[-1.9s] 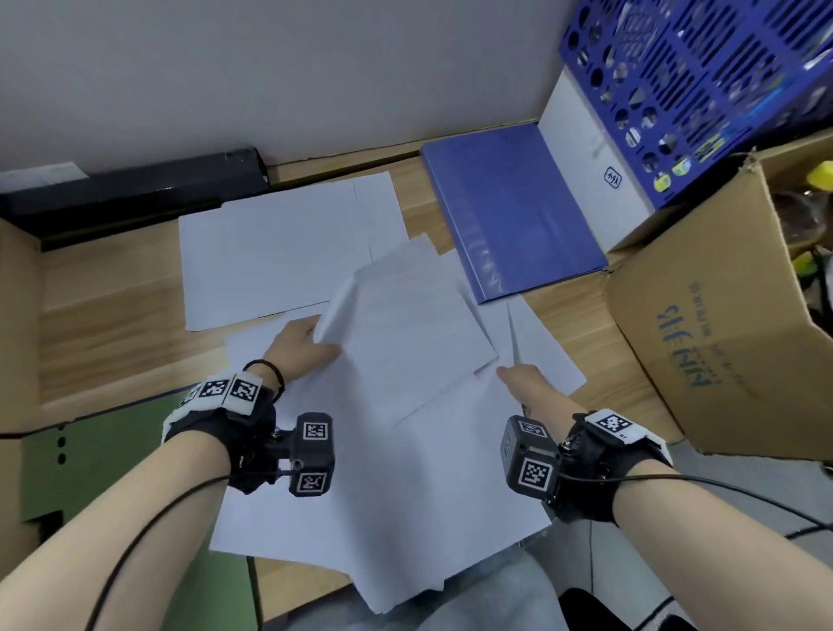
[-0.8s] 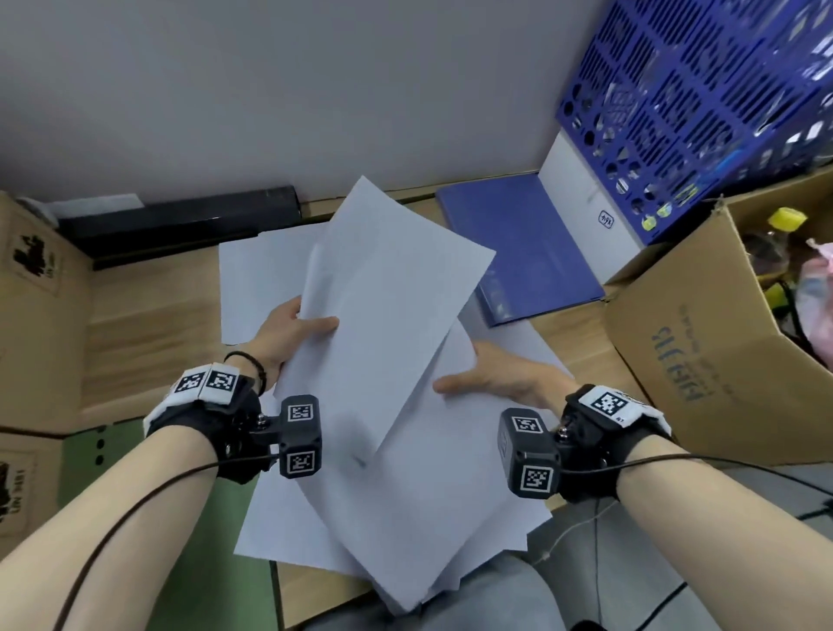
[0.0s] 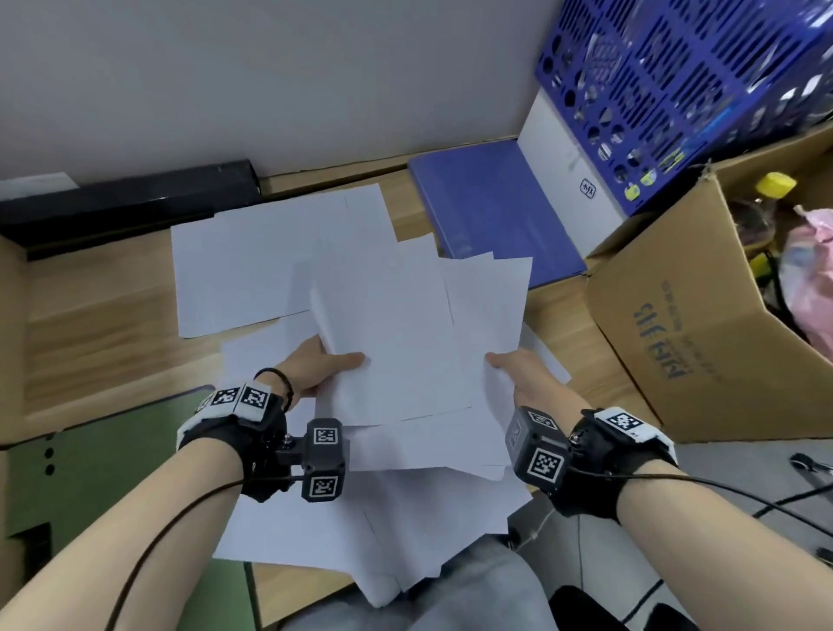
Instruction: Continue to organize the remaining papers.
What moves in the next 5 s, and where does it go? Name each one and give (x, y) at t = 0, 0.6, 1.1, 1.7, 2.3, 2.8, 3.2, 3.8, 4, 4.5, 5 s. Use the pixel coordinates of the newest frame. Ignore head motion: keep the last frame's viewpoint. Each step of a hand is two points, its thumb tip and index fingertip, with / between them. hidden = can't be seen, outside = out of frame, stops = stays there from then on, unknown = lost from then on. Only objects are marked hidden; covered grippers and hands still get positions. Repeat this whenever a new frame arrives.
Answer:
stack of white paper: (416, 351) (459, 369) (429, 369) (416, 365) (444, 152) (346, 167) (324, 255) (328, 241) (352, 308) (343, 254) (342, 237)
left hand: (369, 360)/(359, 345) (383, 343)/(370, 332) (355, 382)/(319, 340) (329, 379)/(319, 354) (324, 288)/(284, 263) (284, 216)/(283, 209) (262, 248)/(238, 211) (270, 232)/(262, 208) (295, 280)/(293, 254) (292, 248)/(292, 216) (281, 239)/(284, 208)
right hand: (484, 359)/(490, 356) (533, 377)/(534, 365) (487, 371)/(486, 363) (465, 366)/(467, 352) (511, 183)/(501, 198) (434, 201)/(428, 172) (397, 230)/(389, 213) (413, 252)/(401, 234) (432, 307)/(406, 282) (434, 268)/(413, 247) (419, 242)/(403, 223)

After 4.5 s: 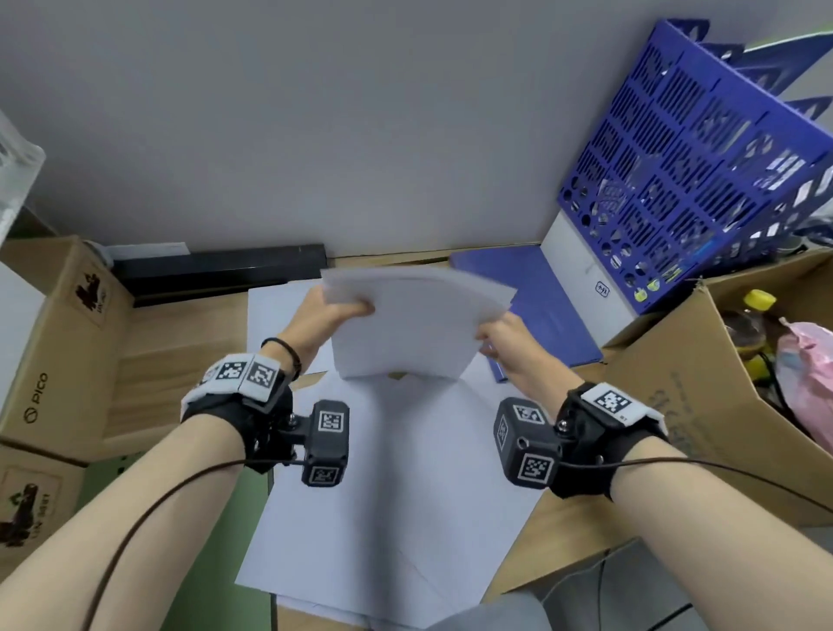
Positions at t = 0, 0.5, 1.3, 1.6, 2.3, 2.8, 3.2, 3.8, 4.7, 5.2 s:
stack of white paper: (411, 321) (411, 308) (397, 424) (391, 472) (404, 465) (405, 460) (420, 446) (400, 407) (453, 430) (415, 434)
loose white paper sheets: (391, 494) (391, 494) (391, 494) (391, 494) (391, 494) (381, 483) (407, 469) (449, 472) (418, 481) (393, 522)
left hand: (376, 313)/(377, 289) (369, 306)/(369, 283) (276, 425)/(284, 426) (277, 498)/(267, 490) (312, 490)/(275, 459) (317, 466)/(290, 465) (347, 457)/(318, 470) (305, 422)/(296, 428) (305, 482)/(303, 467) (335, 514)/(328, 514)
right hand: (480, 339)/(466, 321) (470, 318)/(460, 302) (437, 378)/(433, 391) (427, 424)/(422, 434) (437, 420)/(433, 423) (441, 416)/(436, 424) (453, 407)/(448, 416) (440, 377)/(430, 382) (479, 403)/(481, 398) (444, 405)/(444, 405)

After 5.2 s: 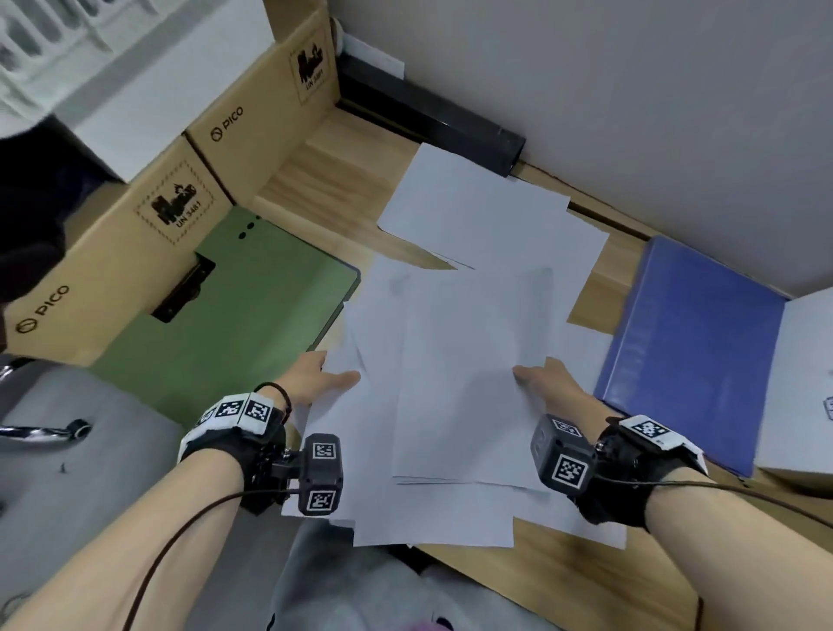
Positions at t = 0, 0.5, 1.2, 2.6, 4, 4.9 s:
stack of white paper: (471, 375) (441, 368) (490, 377) (459, 356) (513, 278) (509, 299)
loose white paper sheets: (377, 416) (350, 424) (376, 421) (439, 438) stops
left hand: (358, 377)/(355, 374) (352, 381)/(347, 374) (344, 348)/(339, 341) (414, 265)/(403, 232) (476, 281)/(472, 242) (446, 294)/(463, 264)
right hand: (518, 372)/(518, 372) (485, 363)/(484, 359) (547, 362)/(538, 351) (510, 350)/(505, 344) (562, 319)/(562, 298) (598, 337)/(584, 315)

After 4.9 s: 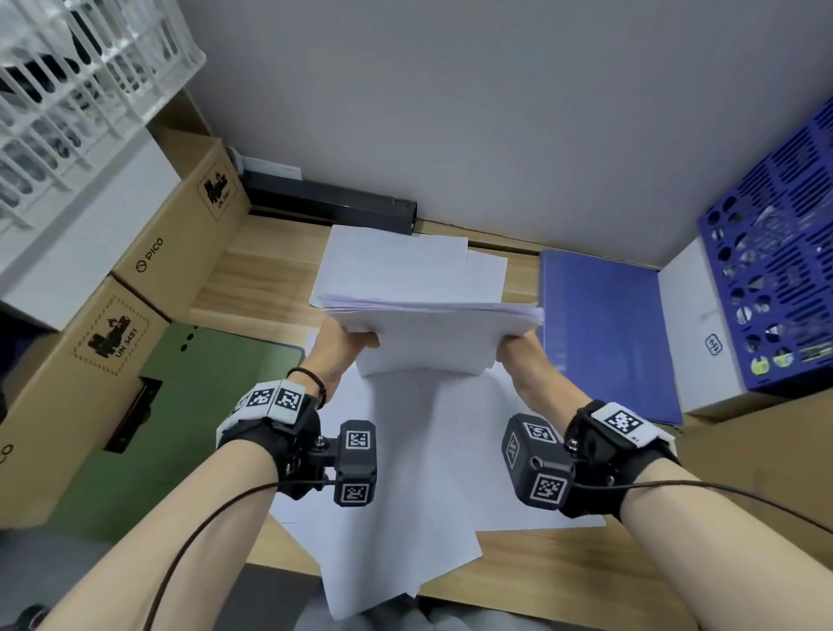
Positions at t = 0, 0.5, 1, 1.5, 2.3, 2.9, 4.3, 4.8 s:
stack of white paper: (427, 334) (422, 322) (418, 321) (423, 310) (445, 406) (422, 330) (395, 270) (343, 325)
left hand: (374, 345)/(384, 317) (359, 340)/(368, 318) (361, 323)/(370, 299) (361, 318)/(371, 298) (392, 319)/(384, 323) (326, 305)/(339, 287) (367, 319)/(373, 313) (304, 351)/(313, 346)
right hand: (506, 344)/(486, 330) (497, 347)/(469, 319) (486, 338)/(466, 309) (490, 322)/(475, 305) (482, 354)/(468, 364) (508, 336)/(503, 327) (470, 319)/(461, 309) (403, 335)/(396, 338)

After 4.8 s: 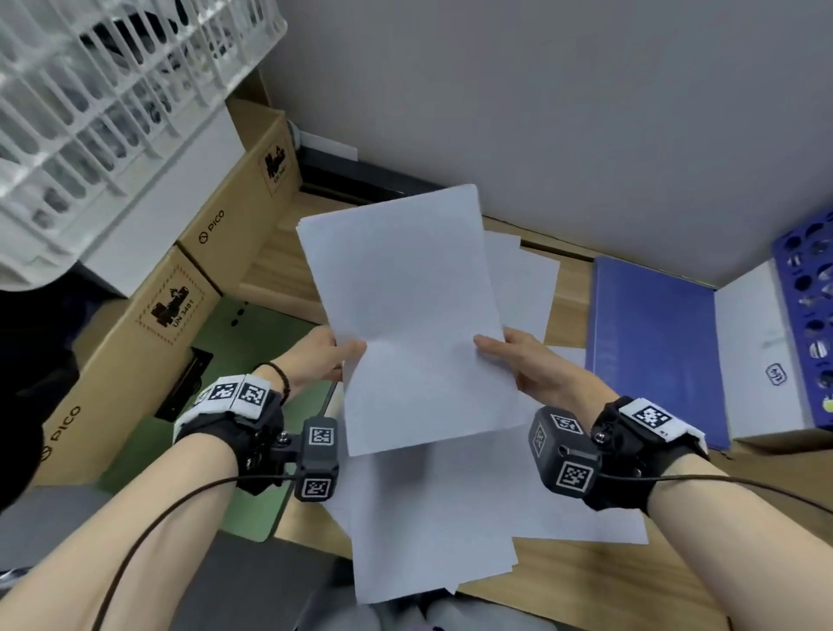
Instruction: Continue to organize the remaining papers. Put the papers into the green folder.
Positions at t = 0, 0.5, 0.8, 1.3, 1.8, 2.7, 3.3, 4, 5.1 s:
stack of white paper: (410, 319) (436, 309) (420, 283) (349, 397) (307, 409) (439, 346) (510, 389) (508, 393) (331, 300)
green folder with black inside: (221, 371) (221, 371) (221, 371) (221, 371) (203, 366) (353, 340) (446, 378) (444, 388) (362, 410)
left hand: (368, 341)/(374, 337) (385, 316)/(390, 296) (381, 284)/(384, 270) (222, 378)/(210, 362) (213, 386)/(196, 365) (322, 311)/(333, 325) (407, 342)/(415, 353) (397, 348)/(406, 359) (234, 303)/(300, 326)
right hand: (475, 337)/(463, 338) (469, 331)/(469, 309) (464, 289)/(455, 286) (391, 368)/(388, 374) (346, 393)/(349, 393) (483, 348)/(482, 348) (552, 395)/(552, 395) (553, 398)/(542, 394) (380, 316)/(363, 316)

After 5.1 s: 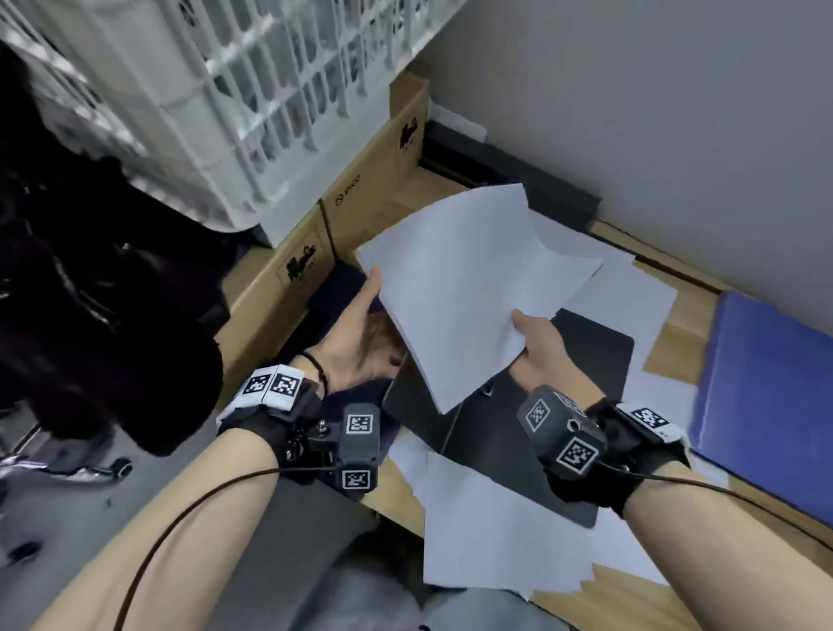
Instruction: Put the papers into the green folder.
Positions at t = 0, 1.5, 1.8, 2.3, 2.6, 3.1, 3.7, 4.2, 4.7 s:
stack of white paper: (462, 286) (636, 356) (645, 331) (618, 349) (590, 416) (563, 422) (555, 416) (549, 404) (548, 407)
green folder with black inside: (501, 410) (476, 366) stops
left hand: (381, 275)/(432, 308) (573, 326)/(588, 316) (565, 319)/(589, 304) (545, 335)/(554, 338) (499, 371)/(506, 367) (500, 374)/(479, 352) (493, 374)/(491, 365) (497, 373)/(494, 363) (500, 377)/(482, 357)
right hand: (509, 313)/(495, 309) (680, 405)/(686, 385) (688, 383)/(692, 357) (682, 386)/(661, 370) (646, 437)/(631, 426) (609, 442)/(598, 432) (602, 434)/(595, 424) (595, 425)/(588, 413) (595, 405)/(600, 410)

